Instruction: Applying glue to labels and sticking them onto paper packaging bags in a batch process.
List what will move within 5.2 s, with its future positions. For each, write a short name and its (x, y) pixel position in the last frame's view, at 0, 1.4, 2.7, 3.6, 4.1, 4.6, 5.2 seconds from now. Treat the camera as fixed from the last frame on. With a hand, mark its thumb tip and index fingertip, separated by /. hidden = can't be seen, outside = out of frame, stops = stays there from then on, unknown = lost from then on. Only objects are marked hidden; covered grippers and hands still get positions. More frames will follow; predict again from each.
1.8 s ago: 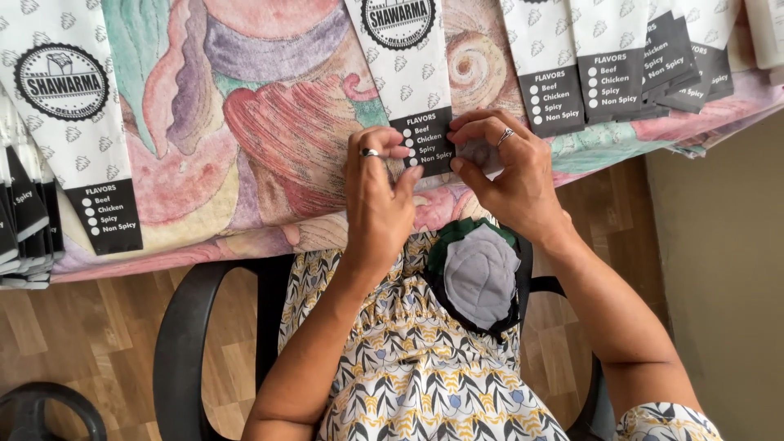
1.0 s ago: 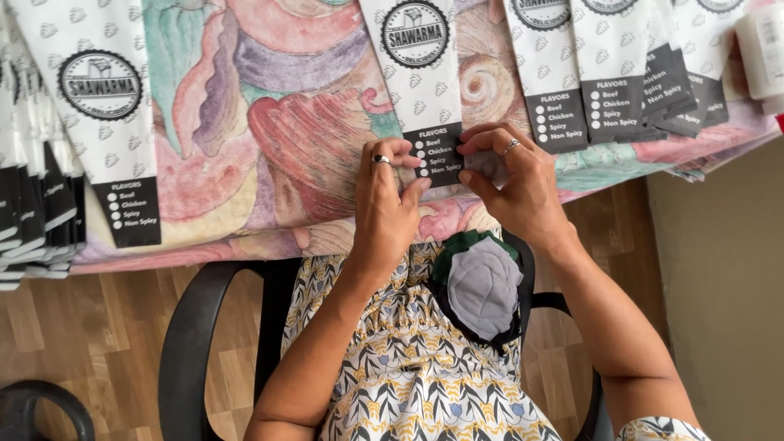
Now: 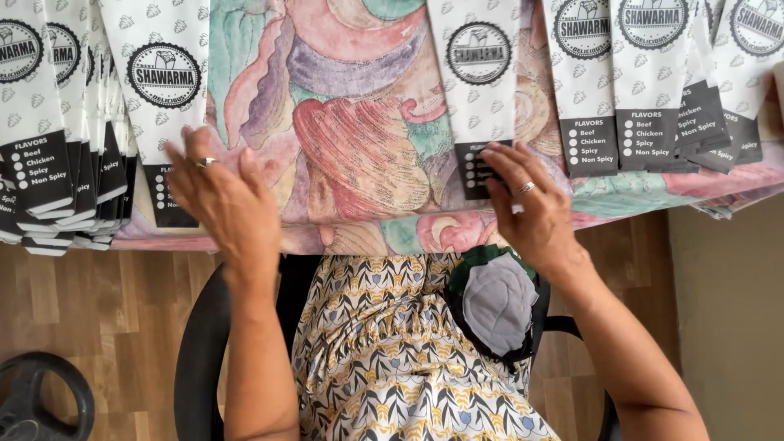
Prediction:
white and black shawarma paper bag: (481, 89) (535, 84) stops
white and black shawarma paper bag: (167, 108) (469, 89) (447, 99) (450, 95) stops
left hand: (247, 153)/(206, 130) (462, 226)/(462, 157) (447, 197)/(439, 203) (446, 188)/(436, 170) (461, 188)/(435, 162) (446, 181)/(432, 157) (444, 189)/(441, 159)
right hand: (491, 177)/(484, 154) (450, 220)/(456, 180) (475, 189)/(491, 194) (478, 182)/(488, 180) (477, 188)/(488, 183) (475, 182)/(488, 178) (477, 185)/(491, 177)

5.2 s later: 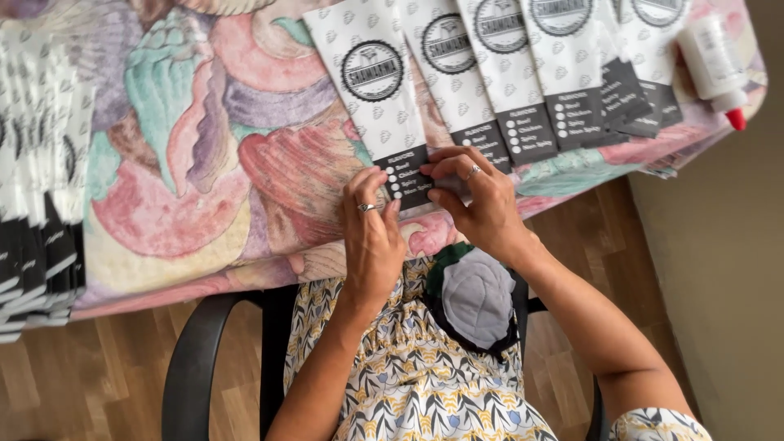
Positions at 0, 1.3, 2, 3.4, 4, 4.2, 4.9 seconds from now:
white and black shawarma paper bag: (382, 104) (437, 68) hidden hidden hidden hidden hidden
bunch of shawarma paper bags: (573, 61) (519, 52) (501, 59) (454, 72) stops
round grey, green and black cloth rag: (475, 298) (475, 298) (475, 298) (475, 298) (485, 280) (479, 280) (477, 283)
left hand: (395, 198)/(386, 171) (482, 80)/(424, 63) (480, 66)/(438, 54) (435, 88)/(344, 34) (471, 289)/(465, 289) (467, 291)/(465, 284) (442, 277)/(454, 272)
right hand: (425, 189)/(436, 179) (545, 70)/(604, 26) (519, 79)/(577, 20) (519, 59)/outside (485, 299)/(487, 285) (481, 299)/(488, 291) (496, 302)/(501, 305)

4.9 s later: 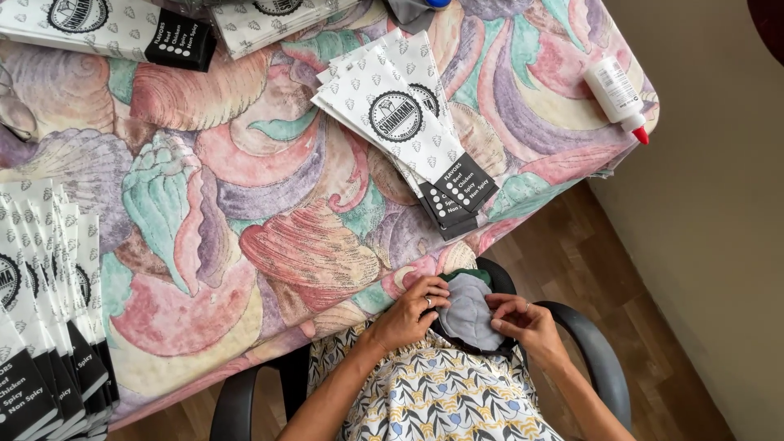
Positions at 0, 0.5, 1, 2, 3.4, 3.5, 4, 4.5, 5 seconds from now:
bunch of shawarma paper bags: (410, 134) (410, 134) (410, 134) (400, 130) (334, 153) (331, 150) (360, 162) (359, 198) (359, 190)
left hand: (439, 312)/(448, 305) (443, 314)/(433, 310) (451, 319)/(439, 310) (400, 172)/(361, 156) (340, 175)/(327, 180) (339, 177)/(326, 180) (296, 196)/(282, 216) (314, 225)/(248, 179) (322, 225)/(261, 180)
right hand: (491, 323)/(496, 325) (489, 340)/(486, 321) (486, 320)/(490, 314) (411, 161)/(444, 139) (416, 186)/(415, 127) (416, 196)/(434, 125) (428, 174)/(444, 151) (434, 183)/(447, 148) (485, 176)/(497, 155)

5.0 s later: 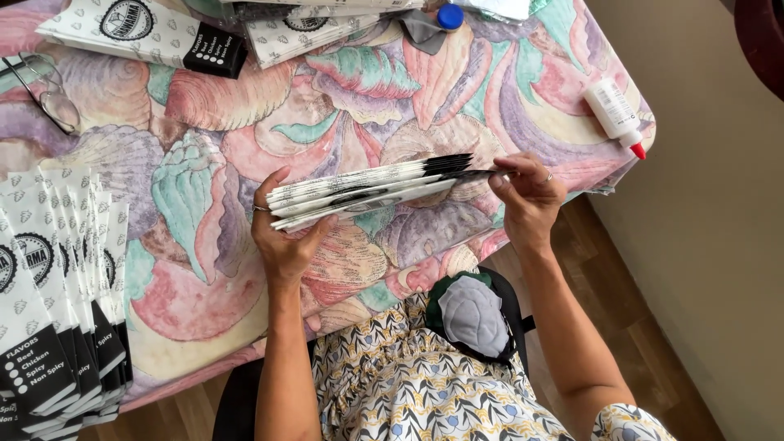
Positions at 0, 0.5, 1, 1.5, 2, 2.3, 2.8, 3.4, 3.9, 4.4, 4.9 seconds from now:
bunch of shawarma paper bags: (370, 190) (373, 191) (373, 194) (371, 198) (370, 200) (371, 199) (373, 201) (368, 201) (371, 206) stops
left hand: (335, 217)/(282, 172) (345, 218)/(289, 172) (345, 220)/(291, 173) (347, 223)/(294, 177) (346, 223)/(295, 179) (345, 223)/(294, 180) (344, 216)/(286, 172) (340, 217)/(287, 173) (338, 214)/(295, 179) (343, 215)/(303, 176) (342, 213)/(309, 177)
right hand: (490, 178)/(502, 159) (452, 193)/(492, 134) (475, 169)/(476, 166) (476, 170)/(477, 167) (478, 174)/(484, 160) (474, 174)/(480, 162) (484, 165)/(485, 160) (485, 177)/(484, 166) (481, 167)/(475, 158) (449, 195)/(458, 146) (455, 197)/(476, 146)

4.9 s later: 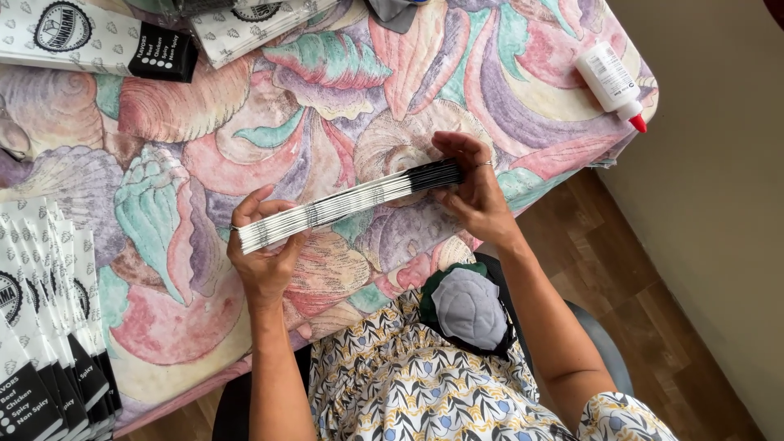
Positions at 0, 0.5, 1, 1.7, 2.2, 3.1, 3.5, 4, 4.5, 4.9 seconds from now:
bunch of shawarma paper bags: (352, 203) (348, 208) (388, 305) outside (422, 392) (433, 391) (418, 382) (393, 346) (425, 393) (410, 359)
left hand: (310, 223)/(268, 189) (302, 230)/(266, 202) (255, 351)/(220, 243) (449, 422)/(440, 405) (420, 352)/(403, 359) (408, 345)/(402, 332) (396, 346)/(378, 360) (363, 322)/(361, 326) (408, 352)/(410, 354) (406, 315)/(400, 317)
right hand: (431, 195)/(448, 138) (438, 185)/(442, 169) (511, 269)/(533, 195) outside/(457, 380) (467, 334)/(467, 304) (429, 343)/(431, 329) (414, 349)/(410, 331) (451, 284)/(445, 296) (420, 372)/(417, 361) (430, 330)/(371, 299)

